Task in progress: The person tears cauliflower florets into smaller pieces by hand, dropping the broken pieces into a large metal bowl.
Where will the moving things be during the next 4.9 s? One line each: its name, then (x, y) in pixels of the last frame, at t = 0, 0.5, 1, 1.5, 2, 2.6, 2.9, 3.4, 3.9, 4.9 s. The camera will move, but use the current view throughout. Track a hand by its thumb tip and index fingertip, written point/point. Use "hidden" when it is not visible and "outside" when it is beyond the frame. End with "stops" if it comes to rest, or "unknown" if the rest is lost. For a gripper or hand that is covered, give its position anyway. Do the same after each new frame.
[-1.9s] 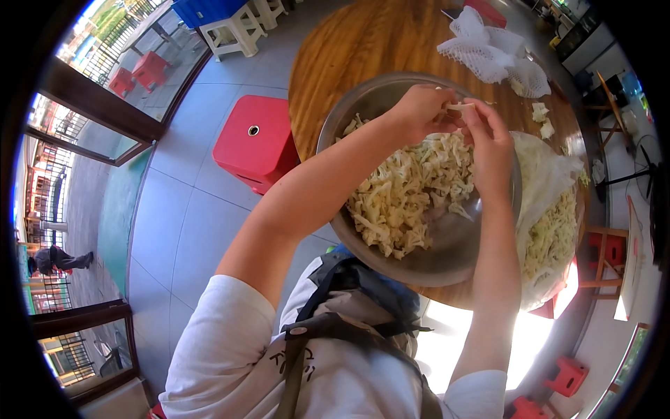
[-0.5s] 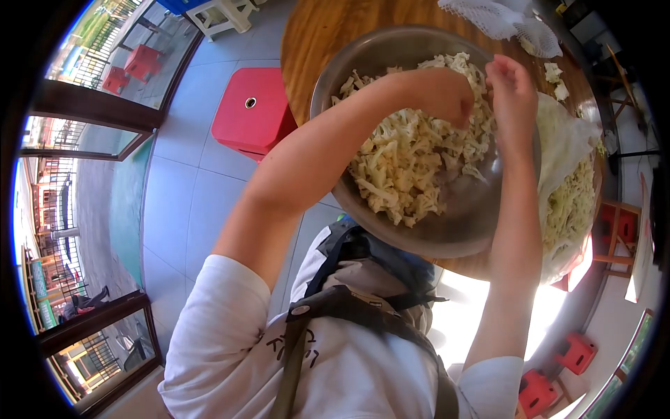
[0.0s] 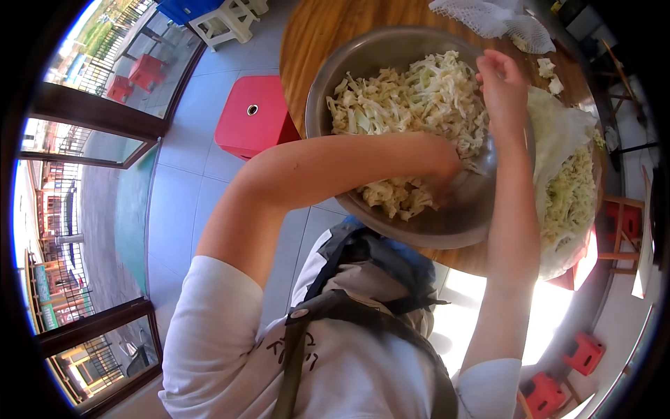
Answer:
handful of cauliflower florets: hidden hidden hidden (423, 147) (444, 61) (442, 63) (444, 76) (459, 54) (456, 42) (440, 35)
left hand: (436, 207)/(440, 177) (416, 208)/(441, 195) (438, 213)/(439, 195) (450, 133)/(456, 138) (436, 43)/(440, 50) (445, 34)/(455, 48) (463, 44)/(469, 56) (474, 65)/(463, 69) (463, 55)/(459, 56) (453, 43)/(457, 49)
right hand: (481, 59)/(484, 55) (483, 62)/(489, 58) (484, 63)/(490, 60) (480, 62)/(481, 61) (479, 36)/(462, 42) (482, 41)/(471, 38) (470, 40)/(459, 37) (475, 44)/(463, 37) (477, 41)/(466, 37) (461, 47)/(454, 44)

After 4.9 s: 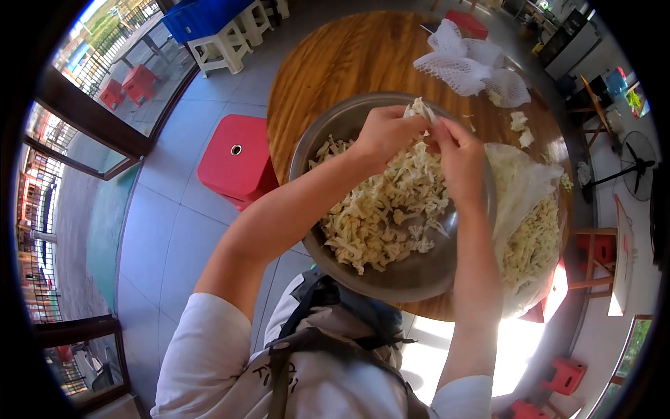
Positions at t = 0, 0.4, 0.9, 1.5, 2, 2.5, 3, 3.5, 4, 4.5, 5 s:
handful of cauliflower florets: (419, 111) (432, 133) (403, 141) (408, 142) (407, 143) (408, 136) (423, 105) (419, 104) (432, 114) (432, 118) (433, 112)
left hand: (429, 121)/(433, 125) (441, 145)/(431, 153) (416, 102)/(426, 132) (419, 111)/(426, 131) (423, 110)/(427, 123) (422, 109)/(425, 115) (427, 115)/(423, 116) (423, 114)/(419, 117) (431, 128)/(421, 123) (431, 129)/(424, 133) (428, 119)/(428, 124)
right hand: (436, 123)/(431, 118) (467, 122)/(457, 119) (425, 127)/(426, 120) (439, 121)/(430, 126) (427, 125)/(421, 126) (459, 121)/(457, 118) (437, 122)/(434, 113) (431, 120)/(427, 115) (439, 126)/(440, 117) (439, 127)/(436, 125) (445, 122)/(439, 116)

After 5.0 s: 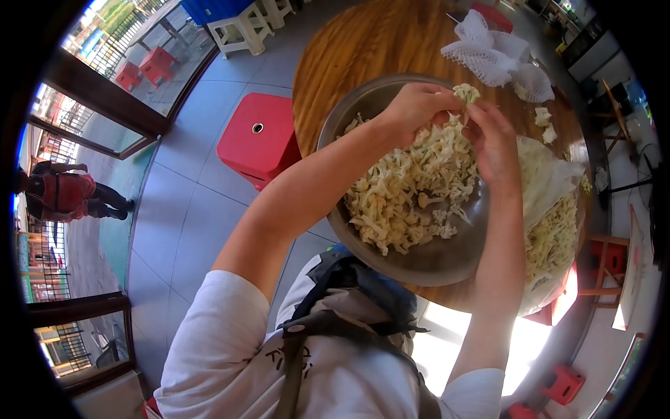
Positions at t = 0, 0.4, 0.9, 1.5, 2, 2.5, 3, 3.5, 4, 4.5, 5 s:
handful of cauliflower florets: (465, 95) (455, 113) (421, 102) (427, 110) (435, 111) (440, 132) (431, 120) (428, 117) (427, 110) (423, 115) (424, 117)
left hand: (460, 102)/(460, 107) (462, 115)/(456, 126) (416, 70)/(434, 84) (427, 77)/(439, 94) (434, 75)/(442, 101) (457, 86)/(458, 122) (434, 82)/(442, 104) (431, 80)/(438, 101) (430, 80)/(434, 99) (431, 82)/(433, 98) (435, 83)/(436, 100)
right hand: (476, 106)/(470, 100) (482, 107)/(480, 111) (423, 121)/(429, 102) (472, 100)/(467, 97) (456, 102)/(458, 94) (458, 108)/(460, 105) (482, 101)/(478, 104) (466, 108)/(471, 100) (599, 119)/(608, 95) unknown

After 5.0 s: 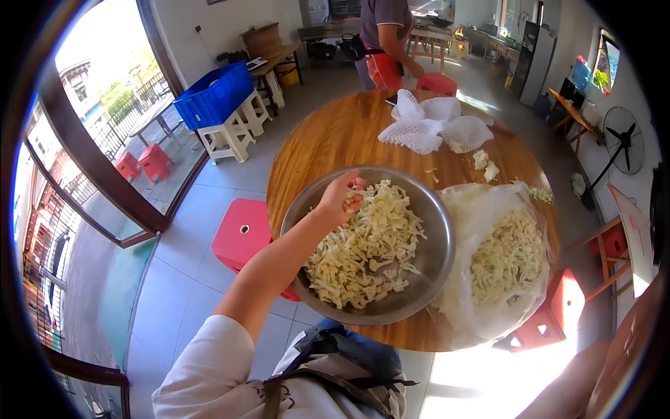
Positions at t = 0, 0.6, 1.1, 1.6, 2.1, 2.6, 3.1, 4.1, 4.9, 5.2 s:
right hand: (399, 278)/(401, 273) (633, 236)/(630, 232) unknown

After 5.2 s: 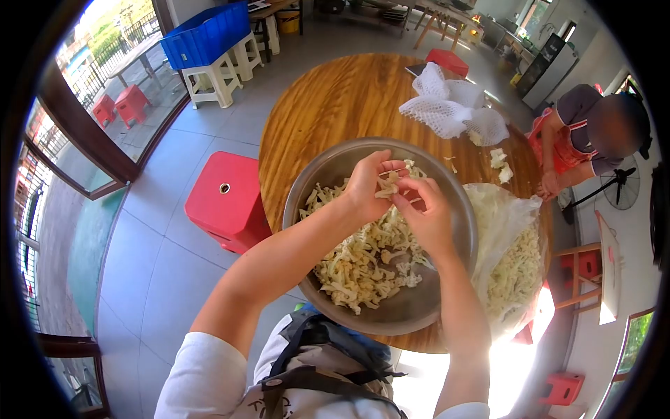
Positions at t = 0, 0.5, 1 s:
left hand: (388, 153)/(402, 164) (386, 151)/(397, 159) (406, 172)/(414, 179)
right hand: (397, 195)/(400, 185) (426, 184)/(431, 177) (403, 196)/(405, 188)

